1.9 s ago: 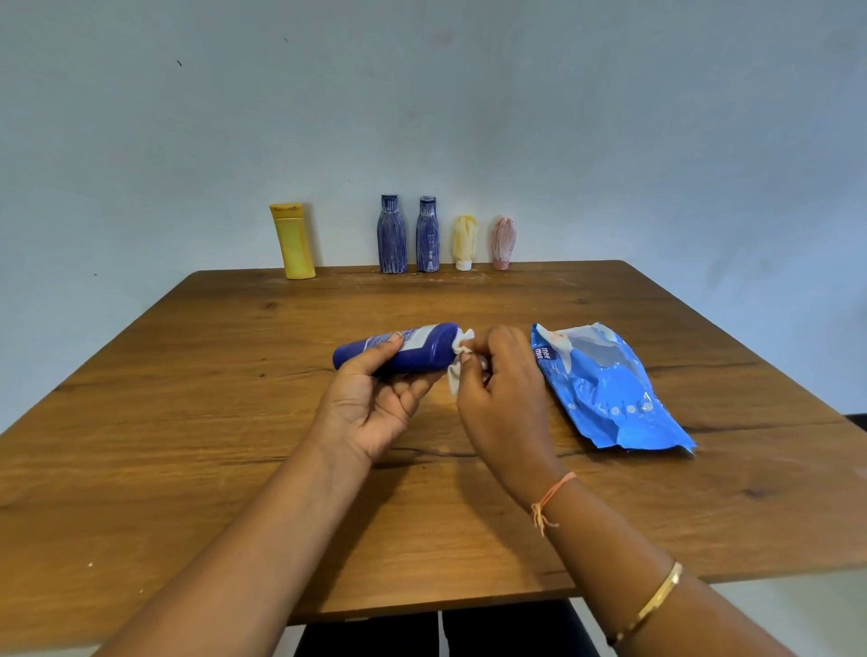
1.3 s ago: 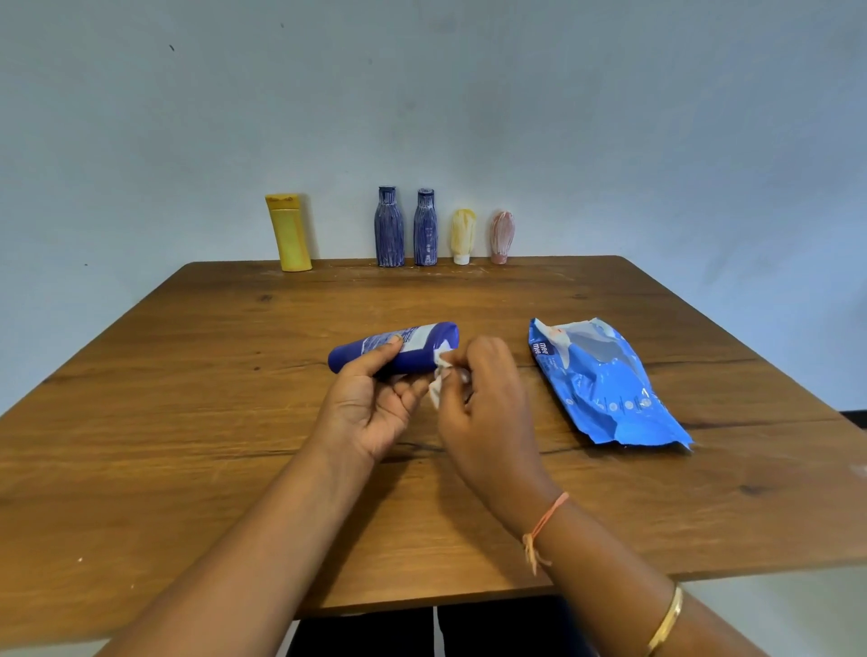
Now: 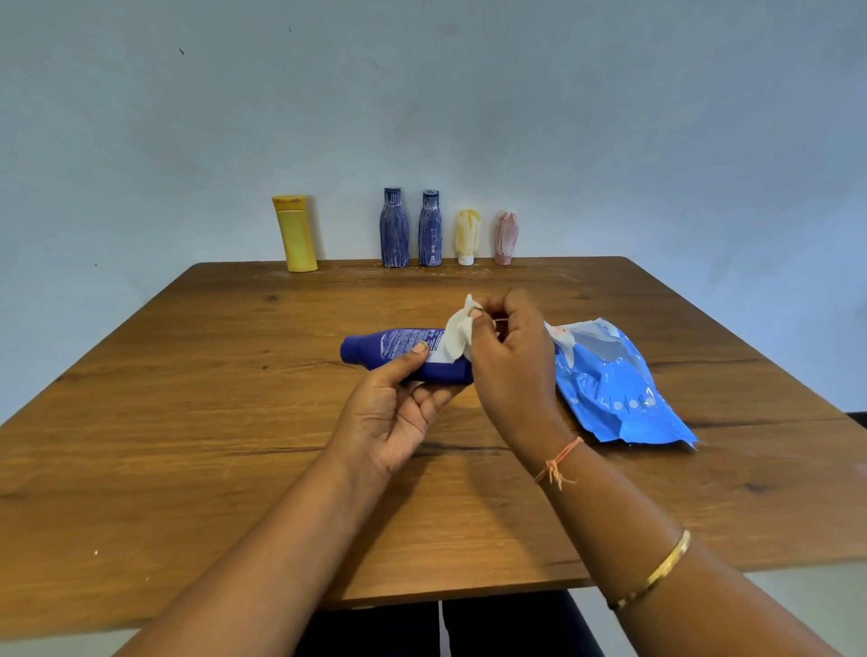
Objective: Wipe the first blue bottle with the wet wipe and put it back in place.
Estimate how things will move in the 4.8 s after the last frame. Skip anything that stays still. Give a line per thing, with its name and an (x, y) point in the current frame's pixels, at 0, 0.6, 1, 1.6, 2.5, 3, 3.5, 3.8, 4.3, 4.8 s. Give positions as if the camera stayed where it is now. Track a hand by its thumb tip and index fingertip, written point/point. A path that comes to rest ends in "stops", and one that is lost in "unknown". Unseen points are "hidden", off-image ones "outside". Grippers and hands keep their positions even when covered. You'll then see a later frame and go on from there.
blue plastic bottle: (410, 352) (413, 344) (409, 343) (383, 365) (389, 334) (432, 387) (423, 392) (425, 366) (435, 361) (425, 359)
white wet wipe: (457, 332) (479, 359) (473, 366) (488, 383) (453, 333) (433, 305) (497, 289) (442, 334) (455, 329) (453, 333)
left hand: (434, 348)/(441, 344) (425, 338)/(432, 333) (427, 339)/(431, 338) (400, 336)/(392, 341) (375, 306)/(414, 310) (419, 332)/(454, 320) (447, 377)/(458, 332) (441, 378)/(449, 317) (427, 382)/(445, 328) (417, 381)/(430, 327)
right hand: (476, 307)/(473, 308) (486, 358)/(476, 353) (477, 365)/(468, 360) (501, 373)/(495, 364) (412, 396)/(385, 352) (445, 323)/(435, 269) (508, 285)/(492, 250) (461, 344)/(429, 305) (477, 341)/(452, 306) (469, 348)/(442, 307)

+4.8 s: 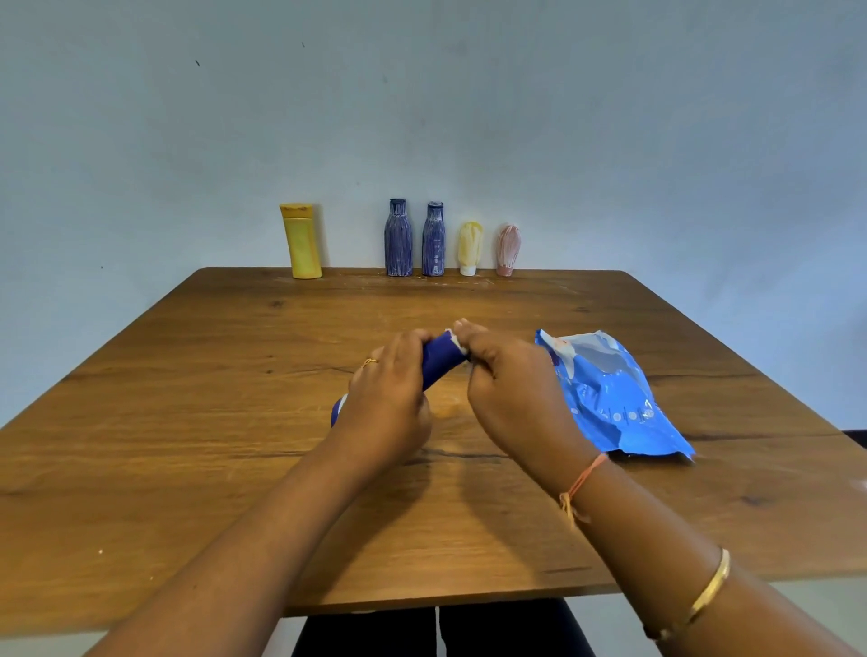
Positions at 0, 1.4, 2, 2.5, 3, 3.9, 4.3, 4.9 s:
blue plastic bottle: (429, 366) (421, 368) (436, 357) (428, 364) (383, 355) (340, 256) (347, 222) (358, 229)
white wet wipe: (458, 341) (427, 357) (469, 347) (453, 369) (425, 383) (455, 343) (440, 294) (417, 292)
left hand: (422, 387)/(435, 335) (435, 384)/(421, 331) (430, 385)/(430, 325) (448, 372)/(434, 316) (389, 333)/(382, 313) (352, 244)/(340, 233) (346, 216)/(333, 200) (354, 227)/(350, 210)
right hand: (474, 357)/(448, 316) (442, 386)/(432, 343) (472, 355)/(449, 324) (452, 377)/(427, 342) (438, 408)/(419, 363) (467, 342)/(452, 326) (448, 283)/(438, 287) (427, 290)/(419, 279)

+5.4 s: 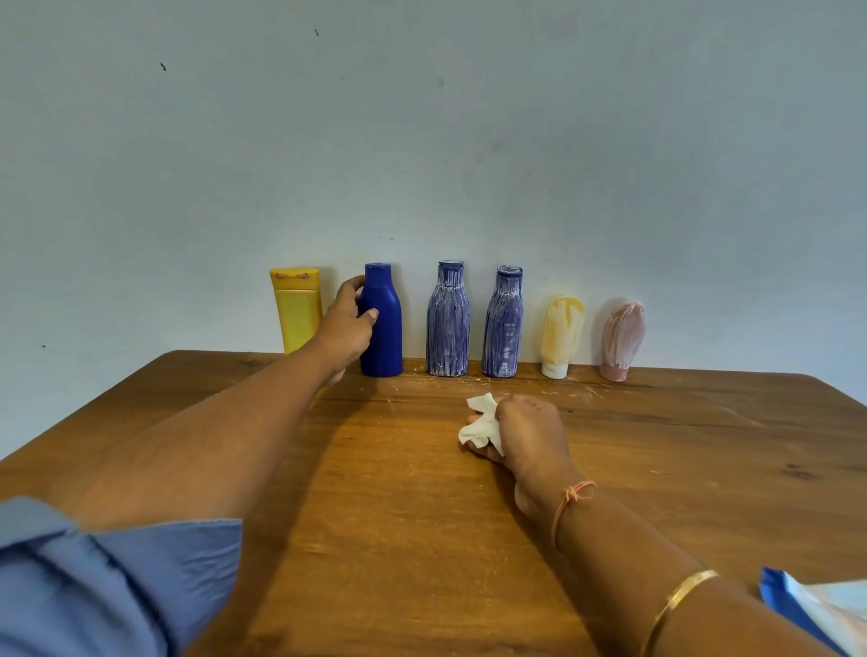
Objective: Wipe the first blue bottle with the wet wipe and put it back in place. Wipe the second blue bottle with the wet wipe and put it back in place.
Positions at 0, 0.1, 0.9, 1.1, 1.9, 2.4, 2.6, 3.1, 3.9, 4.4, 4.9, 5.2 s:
blue plastic bottle: (381, 321) (380, 322) (361, 344) stops
blue plastic bottle: (448, 320) (448, 320) (448, 320) (448, 320) (465, 377) outside outside outside outside outside outside outside
white wet wipe: (481, 424) (481, 424) (500, 444) (501, 446) (555, 513) outside outside outside outside hidden hidden hidden
left hand: (376, 309)/(370, 275) (373, 309)/(362, 274) (434, 286)/(431, 230) (443, 290)/(456, 232) (462, 321)/(440, 300) outside/(332, 640) outside outside outside outside unknown
right hand: (497, 417)/(484, 396) (498, 416)/(486, 395) (514, 445)/(496, 429) (518, 444)/(497, 426) (579, 498)/(561, 471) outside unknown

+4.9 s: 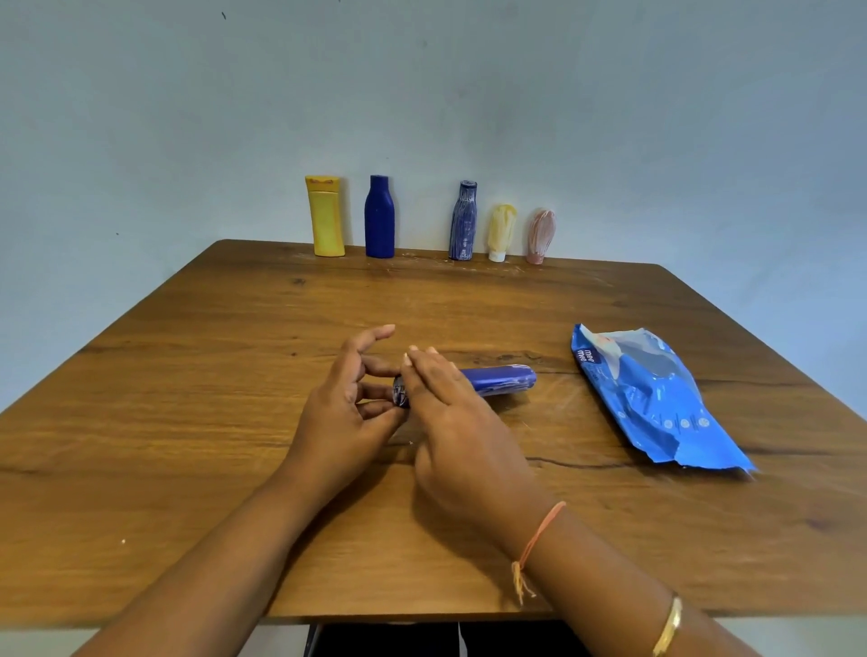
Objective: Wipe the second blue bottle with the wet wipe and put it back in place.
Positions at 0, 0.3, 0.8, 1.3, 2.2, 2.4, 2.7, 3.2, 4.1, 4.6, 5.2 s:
blue plastic bottle: (473, 382) (465, 387) (466, 385) (462, 388) (460, 378) (450, 377) (469, 372) (468, 380) (460, 383) (450, 386) (465, 385)
white wet wipe: hidden hidden (514, 359) hidden hidden hidden hidden (452, 363) (482, 355) hidden hidden
left hand: (415, 406)/(397, 325) (418, 415)/(415, 344) (409, 413)/(426, 368) (404, 412)/(424, 372) (418, 412)/(415, 370) (417, 410)/(409, 372) (415, 407)/(408, 379) (413, 403)/(408, 388) (413, 399)/(411, 381) stops
right hand: (416, 420)/(399, 343) (506, 401)/(494, 339) (521, 395)/(508, 344) (488, 402)/(464, 345) (513, 391)/(502, 326) (463, 401)/(450, 324) (456, 410)/(428, 335) (435, 420)/(401, 345) (506, 395)/(482, 334) (478, 410)/(448, 342) (428, 427)/(391, 357)

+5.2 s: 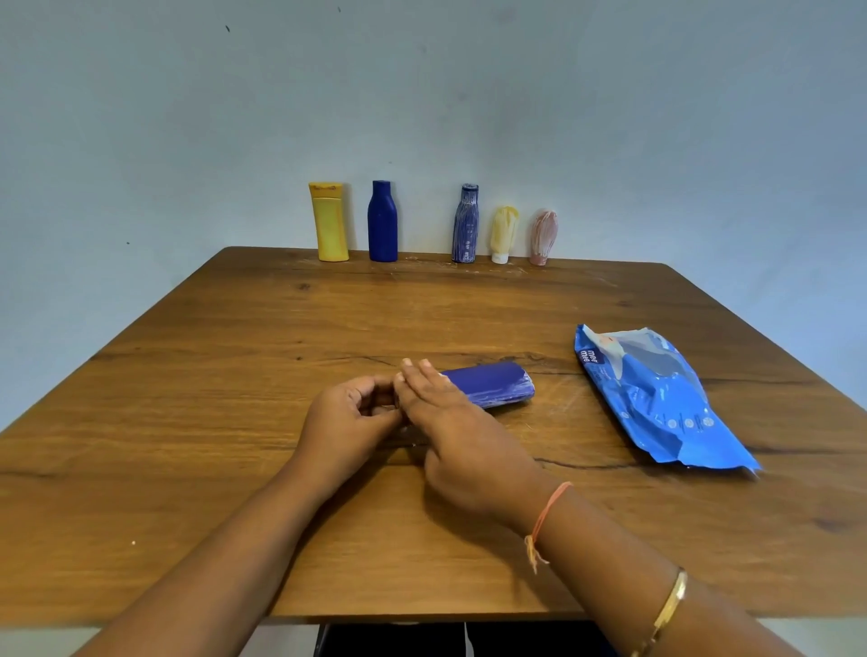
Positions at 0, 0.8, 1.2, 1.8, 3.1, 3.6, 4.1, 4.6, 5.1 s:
white wet wipe: hidden hidden (445, 377) hidden (485, 369) (483, 357) (493, 381) (398, 391) (497, 377)
left hand: (410, 415)/(417, 381) (411, 412)/(411, 374) (406, 410)/(412, 375) (412, 411)/(408, 371) (415, 412)/(413, 374) (414, 399)/(411, 368) (416, 403)/(411, 372) (403, 400)/(403, 373) (410, 394)/(406, 360)
right hand: (430, 429)/(393, 359) (474, 419)/(447, 349) (425, 434)/(399, 358) (485, 416)/(462, 348) (479, 373)/(484, 356) (496, 342)/(487, 356) (495, 387)/(480, 347) (377, 414)/(399, 352) (472, 363)/(471, 327)

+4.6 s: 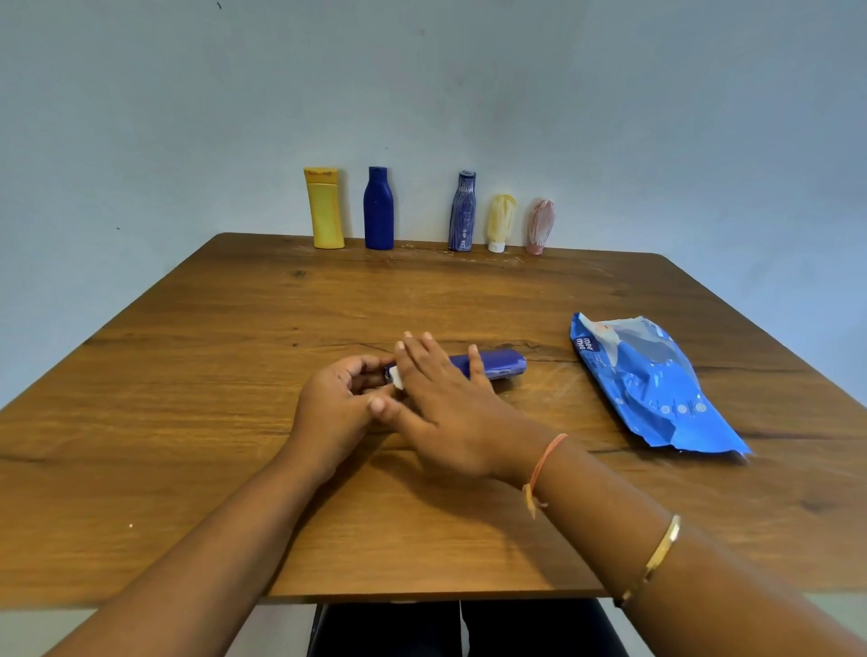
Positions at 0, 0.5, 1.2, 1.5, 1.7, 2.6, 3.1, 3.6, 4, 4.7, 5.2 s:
blue plastic bottle: (461, 367) (450, 369) (458, 359) (447, 361) (453, 359) (442, 362) (459, 356) (444, 364) stops
white wet wipe: (396, 377) (495, 363) (396, 358) (495, 334) (419, 349) (482, 337) (397, 358) (479, 342) (476, 328) (464, 334) (468, 332)
right hand: (375, 399)/(396, 338) (470, 349)/(468, 313) (421, 405)/(395, 339) (500, 377)/(495, 314) (435, 400)/(415, 325) (494, 377)/(474, 310) (416, 403)/(390, 336) (494, 371)/(468, 314) (489, 371)/(473, 308) (476, 389)/(460, 320) (479, 398)/(465, 321)

